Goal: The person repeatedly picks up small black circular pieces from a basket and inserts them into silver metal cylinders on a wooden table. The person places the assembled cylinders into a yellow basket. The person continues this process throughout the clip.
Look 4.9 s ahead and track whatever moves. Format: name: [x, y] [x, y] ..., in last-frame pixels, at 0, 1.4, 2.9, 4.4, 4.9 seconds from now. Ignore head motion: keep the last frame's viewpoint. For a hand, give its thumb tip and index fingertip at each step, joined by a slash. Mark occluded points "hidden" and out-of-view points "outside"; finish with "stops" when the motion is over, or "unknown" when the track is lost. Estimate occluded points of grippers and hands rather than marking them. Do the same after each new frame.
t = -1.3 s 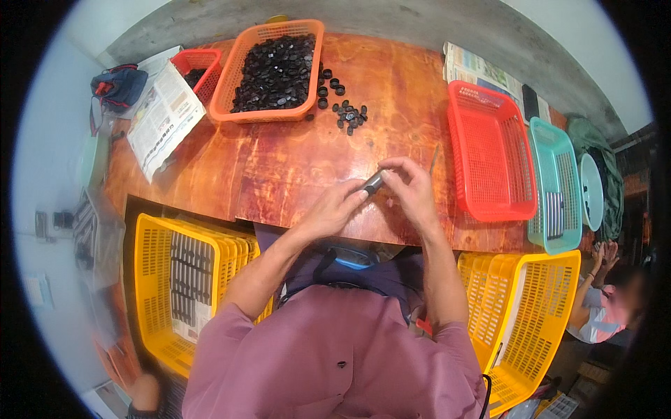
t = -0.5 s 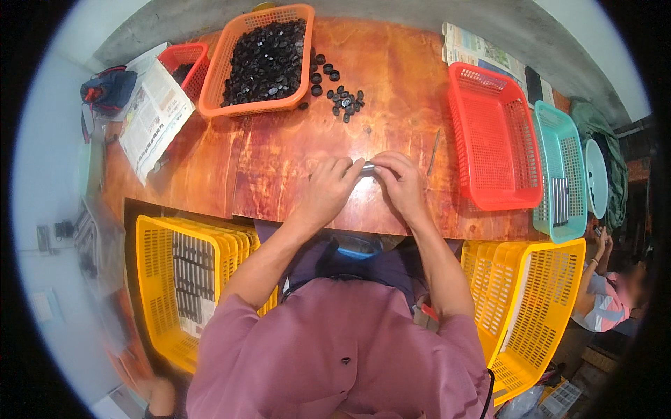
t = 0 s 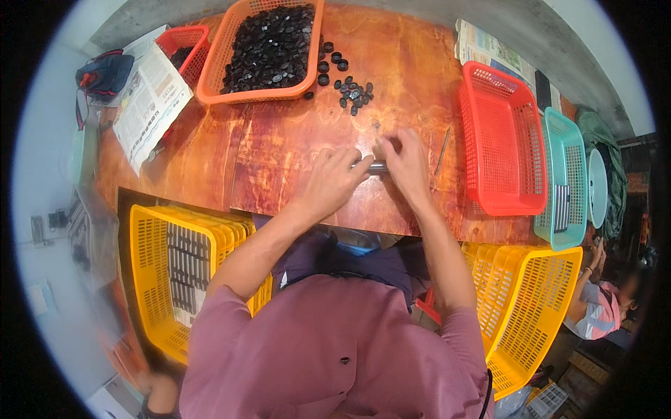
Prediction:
silver metal cylinder: [369, 168] [364, 160] [384, 227] [312, 214] [194, 315]
left hand: [365, 178]/[370, 160] [362, 169]/[359, 150] [411, 227]/[395, 239] [288, 230]/[283, 227] [198, 315]/[190, 311]
right hand: [381, 142]/[386, 144] [395, 110]/[386, 119] [357, 224]/[355, 211] [327, 232]/[325, 224] [376, 148]/[376, 151]

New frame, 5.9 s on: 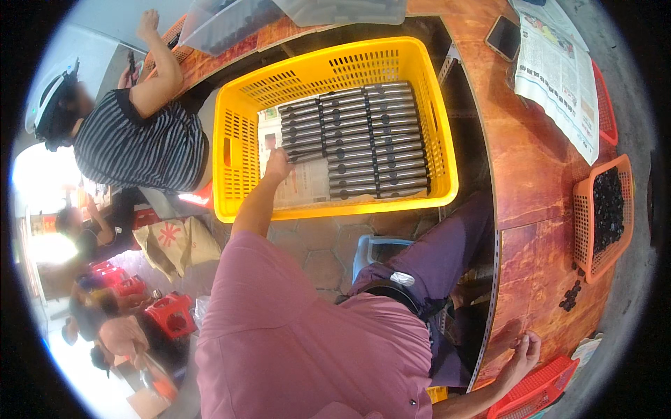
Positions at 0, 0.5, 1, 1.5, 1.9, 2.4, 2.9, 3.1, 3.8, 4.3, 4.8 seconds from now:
left hand: [293, 168]/[285, 158] [296, 162]/[282, 147] [295, 155]/[285, 153] [286, 153]/[281, 153] [287, 149]/[284, 153] [278, 137]/[273, 137] [427, 179]/[436, 166] [505, 255]/[521, 244] [524, 276]/[538, 265] [524, 272]/[535, 264] [524, 276]/[532, 269]
right hand: [526, 335]/[525, 334] [524, 335]/[523, 333] [522, 335]/[521, 335] [515, 334]/[513, 333] [513, 334]/[512, 332] [509, 344]/[510, 342] [498, 351]/[499, 346] [497, 381]/[501, 377] outside outside outside

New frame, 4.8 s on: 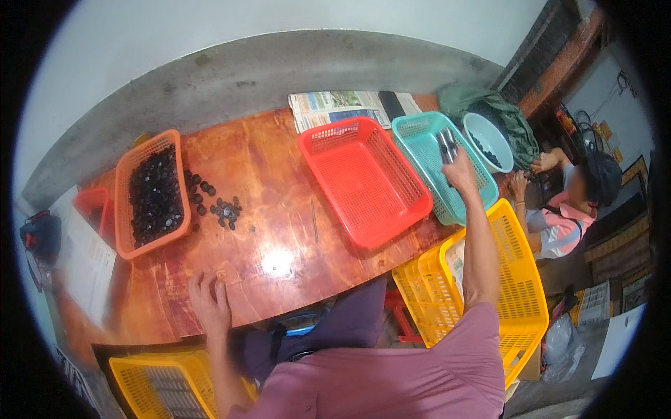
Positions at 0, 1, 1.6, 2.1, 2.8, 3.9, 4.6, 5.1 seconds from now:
bunch of silver metal cylinders: [448, 147] [384, 186] stops
bunch of silver metal cylinders: hidden [459, 183] [450, 182] [439, 176] [444, 158] [350, 199] stops
silver metal cylinder: hidden [342, 211] [342, 211] [342, 211] [342, 211] [276, 258] [262, 265] [253, 267]
left hand: [219, 285]/[212, 278] [214, 288]/[209, 279] [213, 288]/[208, 280] [216, 285]/[211, 278] [218, 285]/[213, 278] [251, 276]/[250, 262] [257, 266]/[254, 252] [247, 267]/[244, 252]
right hand: [446, 166]/[453, 153] [433, 193]/[437, 192] [450, 198]/[464, 177] [441, 192]/[452, 172] [446, 178]/[454, 166] [284, 258]/[270, 268] [266, 283]/[268, 286] [267, 271]/[271, 275]

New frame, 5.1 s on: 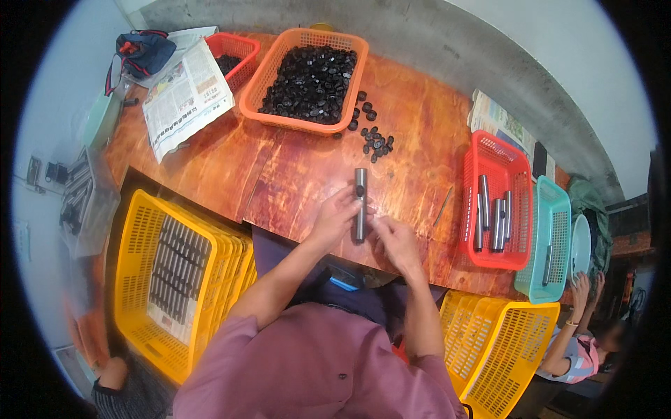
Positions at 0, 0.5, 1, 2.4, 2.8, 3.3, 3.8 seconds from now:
silver metal cylinder: [360, 205] [358, 202] [359, 203] [359, 204] [361, 206] [356, 224] [359, 250]
small black circular piece: hidden hidden [370, 173] [383, 185] [366, 195] [367, 208] hidden
left hand: [362, 202]/[364, 187] [357, 197]/[361, 185] [358, 196]/[362, 182] [359, 197]/[365, 184] [358, 195]/[366, 181] [357, 202]/[370, 207] [367, 222]/[379, 237]
right hand: [376, 218]/[373, 223] [378, 174]/[378, 166] [379, 178]/[380, 170] [385, 188]/[390, 179] [369, 202]/[371, 190] [370, 210]/[372, 198] [376, 215]/[372, 212]

